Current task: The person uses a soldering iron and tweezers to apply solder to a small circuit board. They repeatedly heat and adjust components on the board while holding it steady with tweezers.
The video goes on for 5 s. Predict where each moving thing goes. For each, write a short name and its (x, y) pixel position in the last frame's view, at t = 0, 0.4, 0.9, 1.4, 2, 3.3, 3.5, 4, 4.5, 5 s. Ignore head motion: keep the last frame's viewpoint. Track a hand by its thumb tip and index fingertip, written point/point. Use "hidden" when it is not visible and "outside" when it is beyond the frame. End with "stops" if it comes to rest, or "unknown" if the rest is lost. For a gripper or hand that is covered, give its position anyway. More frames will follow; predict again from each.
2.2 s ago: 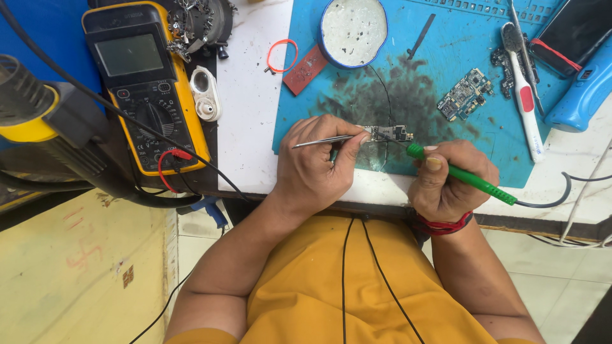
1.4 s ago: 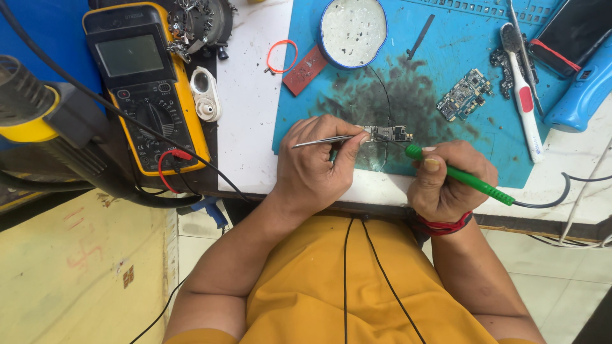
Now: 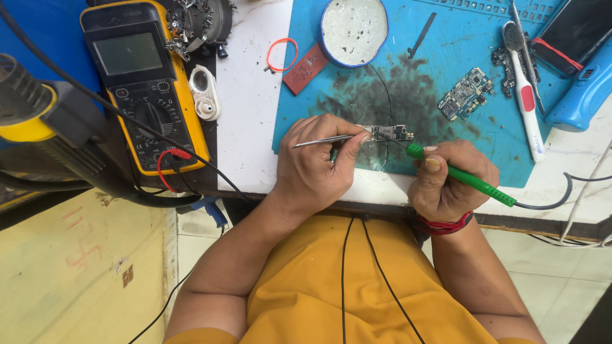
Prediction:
green soldering iron: (449, 171) (449, 171) (449, 172) (447, 172) (444, 141) (444, 173) (441, 173) stops
right hand: (433, 155)/(437, 151) (432, 156)/(438, 152) (432, 155)/(436, 152) (431, 156)/(436, 154) (423, 144)/(434, 136) (431, 160)/(430, 153) (428, 156)/(428, 153) stops

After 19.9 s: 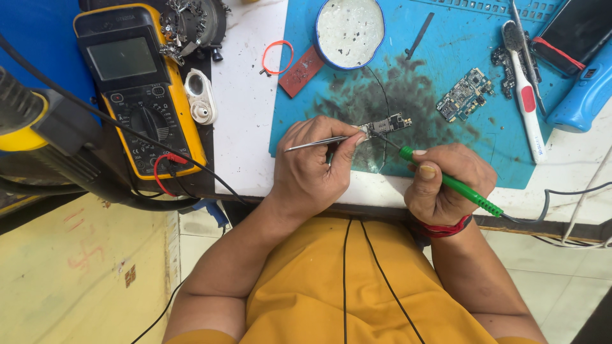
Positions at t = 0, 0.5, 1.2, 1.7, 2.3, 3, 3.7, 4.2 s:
green soldering iron: (440, 175) (436, 128) (426, 140) (462, 165) (444, 167) (442, 167) stops
narrow circuit board: (383, 125) (382, 127) (369, 135) (364, 127) stops
right hand: (427, 158)/(426, 155) (411, 139)/(421, 126) (399, 148)/(415, 129) (440, 152)/(448, 140) (427, 150)/(428, 147) (424, 149)/(425, 147) stops

